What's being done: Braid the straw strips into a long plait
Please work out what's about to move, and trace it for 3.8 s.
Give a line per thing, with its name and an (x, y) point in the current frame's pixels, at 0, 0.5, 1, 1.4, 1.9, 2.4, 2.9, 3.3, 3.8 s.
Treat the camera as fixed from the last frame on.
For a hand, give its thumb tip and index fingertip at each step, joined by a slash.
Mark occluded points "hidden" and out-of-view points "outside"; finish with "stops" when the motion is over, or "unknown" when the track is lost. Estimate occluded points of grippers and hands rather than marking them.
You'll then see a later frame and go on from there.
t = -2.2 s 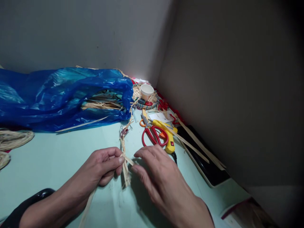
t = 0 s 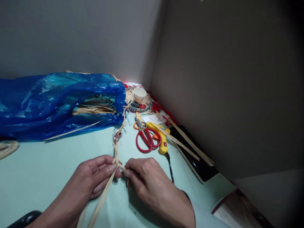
flat straw strip: (177, 141) (162, 133) (164, 127) (129, 172) (125, 173) (126, 168) (130, 163) hidden hidden
right hand: (128, 171)/(127, 182) (164, 136)/(161, 135) (168, 131)/(164, 134) (134, 168)/(136, 182) (125, 181)/(123, 190) (132, 180)/(128, 187) (142, 169)/(132, 174) (129, 196)/(124, 216) (110, 215)/(114, 223)

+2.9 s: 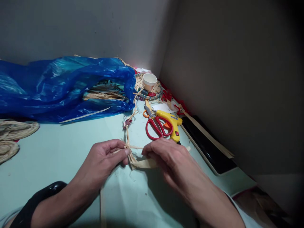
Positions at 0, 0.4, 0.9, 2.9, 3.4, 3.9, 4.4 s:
braided straw plait: (128, 142) (127, 142) (126, 143) (126, 139) (127, 139) (125, 144) (122, 145)
right hand: (153, 156)/(143, 159) (141, 179)/(136, 196) (122, 194)/(127, 201) (126, 146)/(124, 163) (129, 150)/(131, 167) (139, 168)/(133, 170) (117, 176)/(120, 176)

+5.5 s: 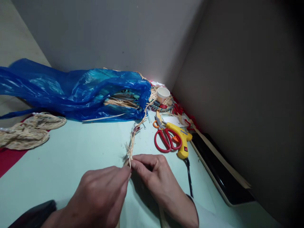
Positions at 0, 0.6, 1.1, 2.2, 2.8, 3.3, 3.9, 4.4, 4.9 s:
left hand: (125, 178)/(133, 181) (135, 157)/(133, 165) (134, 162)/(128, 175) (135, 161)/(130, 174) (135, 164)/(132, 173) (134, 164)/(131, 171) (139, 173)/(132, 174) (134, 168)/(134, 174) (127, 173)/(125, 183)
right hand: (131, 161)/(128, 180) (129, 160)/(125, 181) (136, 167)/(139, 180) (132, 165)/(138, 176) (138, 177)/(132, 181) (128, 187)/(124, 179) (134, 169)/(129, 173) (131, 162)/(132, 172) (132, 163)/(130, 172)

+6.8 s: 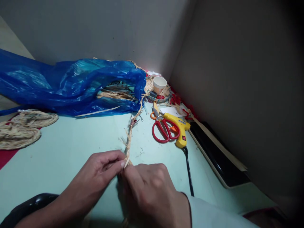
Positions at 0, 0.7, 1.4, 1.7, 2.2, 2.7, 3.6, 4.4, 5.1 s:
left hand: (130, 160)/(127, 174) (129, 167)/(129, 172) (126, 167)/(125, 177) (120, 168)/(120, 179) (124, 176)/(126, 181) (133, 159)/(129, 167) (129, 162)/(125, 165) (125, 160)/(123, 158) (123, 177)/(130, 178)
right hand: (125, 178)/(123, 185) (125, 160)/(123, 177) (125, 155)/(125, 164) (126, 159)/(129, 163) (120, 160)/(129, 162) (126, 161)/(127, 166) (117, 190)/(120, 191) (125, 160)/(127, 169) (121, 162)/(121, 169)

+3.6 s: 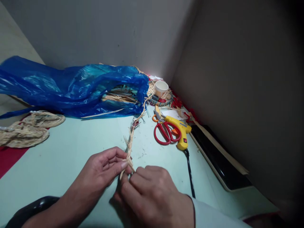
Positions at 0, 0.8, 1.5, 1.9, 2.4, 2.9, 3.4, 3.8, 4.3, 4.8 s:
left hand: (132, 161)/(128, 165) (129, 160)/(126, 158) (127, 175)/(133, 177) (137, 159)/(133, 164) (137, 163)/(132, 175) (132, 160)/(132, 169) (134, 163)/(133, 172) (132, 163)/(127, 182) (134, 164)/(132, 179) (135, 164)/(134, 173)
right hand: (121, 187)/(124, 189) (129, 160)/(130, 169) (125, 161)/(125, 168) (131, 164)/(123, 169) (133, 163)/(134, 175) (129, 184)/(123, 187) (130, 163)/(132, 162) (134, 164)/(136, 170) (134, 167)/(131, 170) (132, 158)/(131, 161)

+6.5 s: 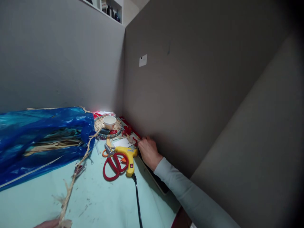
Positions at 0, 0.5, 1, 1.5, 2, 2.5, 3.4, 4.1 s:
braided straw plait: hidden hidden (68, 200) (65, 205) (66, 203) (66, 202) (63, 205) (63, 205)
wide flat straw strip: (139, 141) (141, 145) (93, 205) outside outside outside outside outside
right hand: (136, 151)/(137, 144) (137, 147)/(139, 141) (102, 196)/(105, 210) outside outside outside outside outside

